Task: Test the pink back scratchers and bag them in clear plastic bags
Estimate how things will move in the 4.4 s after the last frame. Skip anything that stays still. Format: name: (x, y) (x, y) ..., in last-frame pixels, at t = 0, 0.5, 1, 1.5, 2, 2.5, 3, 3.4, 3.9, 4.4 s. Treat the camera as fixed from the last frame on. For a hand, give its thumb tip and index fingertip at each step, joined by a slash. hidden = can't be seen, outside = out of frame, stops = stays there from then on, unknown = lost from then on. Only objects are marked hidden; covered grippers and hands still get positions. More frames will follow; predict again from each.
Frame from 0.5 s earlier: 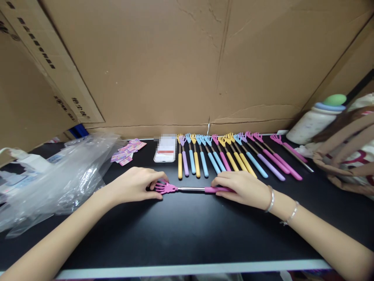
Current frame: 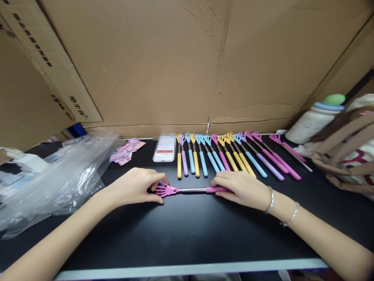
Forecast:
left hand: (164, 200)/(165, 186) (164, 198)/(166, 185) (163, 198)/(167, 185) (151, 184)/(166, 183) stops

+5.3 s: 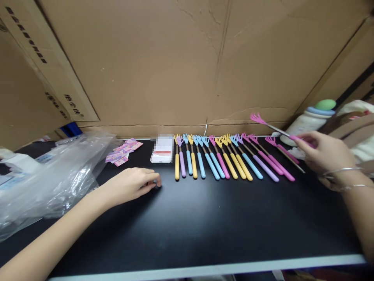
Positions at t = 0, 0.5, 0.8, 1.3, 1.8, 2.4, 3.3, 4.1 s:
pink back scratcher: (282, 132) (282, 144) (282, 146) (280, 153) (280, 156) stops
pink back scratcher claw with metal shaft: (286, 155) (286, 155) (286, 155) (286, 155) (286, 155) (286, 154) (286, 136) (185, 194)
pink handle grip: (288, 154) (288, 154) (288, 154) (288, 154) (288, 154) (288, 153) (294, 138) (197, 192)
right hand: (292, 140)/(298, 141) (292, 150)/(297, 153) (293, 151)/(295, 153) (281, 154)/(287, 156) (285, 154)/(288, 155) (284, 157)/(289, 154) (288, 139)/(292, 132) (204, 196)/(196, 192)

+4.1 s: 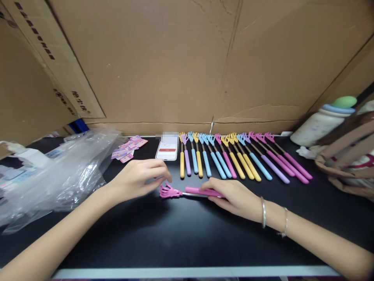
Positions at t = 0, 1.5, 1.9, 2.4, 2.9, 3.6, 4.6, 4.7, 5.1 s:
pink back scratcher claw with metal shaft: (193, 194) (197, 200) (195, 199) (187, 195) (183, 193) (177, 171) (177, 169) (177, 170) (176, 172)
pink handle grip: (204, 192) (219, 186) (219, 186) (219, 186) (224, 182) (233, 169) (236, 171) (235, 170) (232, 172)
left hand: (162, 176)/(168, 182) (182, 199)/(182, 198) (177, 199)/(180, 198) (175, 199)/(176, 192) (170, 192)/(173, 191) (166, 172)/(169, 168) (165, 171)/(168, 166) (164, 172)/(168, 167) (164, 175)/(167, 171)
right hand: (210, 197)/(202, 192) (223, 187)/(214, 185) (224, 187)/(214, 184) (224, 187)/(216, 185) (227, 183)/(220, 180) (238, 158)/(239, 168) (233, 162)/(231, 166) (233, 163)/(231, 166) (230, 167)/(233, 166)

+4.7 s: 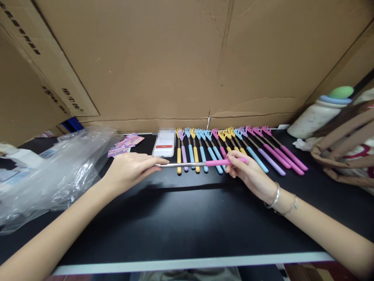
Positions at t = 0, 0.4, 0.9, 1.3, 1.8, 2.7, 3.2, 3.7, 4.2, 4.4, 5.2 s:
pink handle grip: (226, 162) (224, 163) (220, 168) (219, 168) (218, 173) (220, 173) (222, 168) (221, 172) (221, 175) (222, 172) (223, 171)
left hand: (160, 167)/(164, 162) (159, 171)/(164, 167) (156, 173)/(161, 172) (156, 168)/(161, 164) (154, 166)/(161, 163) (154, 166)/(159, 163) (155, 165)/(161, 161) (157, 166)/(161, 162) (153, 164)/(163, 162) (157, 166)/(163, 162) (160, 168)/(165, 164)
right hand: (228, 156)/(227, 159) (225, 160)/(229, 160) (220, 170)/(225, 169) (220, 167)/(218, 168) (222, 167)/(219, 173) (221, 175)/(221, 173) (226, 169)/(225, 169) (222, 172)/(221, 175) (220, 173)/(224, 182) (221, 171)/(222, 176) (222, 175)/(221, 174)

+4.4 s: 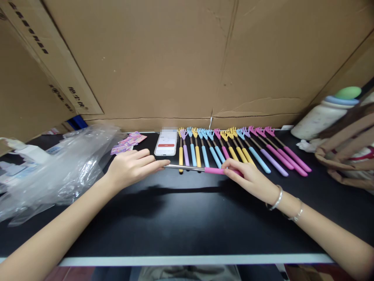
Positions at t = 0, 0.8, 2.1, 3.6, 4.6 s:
pink back scratcher claw with metal shaft: (176, 166) (176, 168) (178, 172) (179, 159) (178, 165)
pink handle grip: (224, 172) (225, 171) (225, 176) (234, 163) (227, 171)
left hand: (160, 164)/(165, 161) (163, 167)/(167, 162) (166, 174)/(166, 170) (156, 159)/(157, 160) (159, 160)/(157, 163)
right hand: (223, 170)/(224, 175) (224, 174)/(223, 174) (223, 179)/(226, 178) (231, 167)/(229, 162) (222, 172)/(224, 172)

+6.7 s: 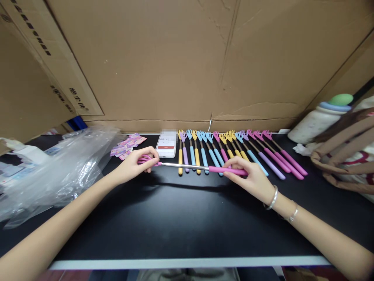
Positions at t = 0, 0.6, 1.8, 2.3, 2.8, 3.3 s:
pink handle grip: (228, 171) (233, 162) (229, 164) stops
right hand: (224, 172)/(225, 171) (229, 163)/(230, 163) (224, 165)/(225, 164) stops

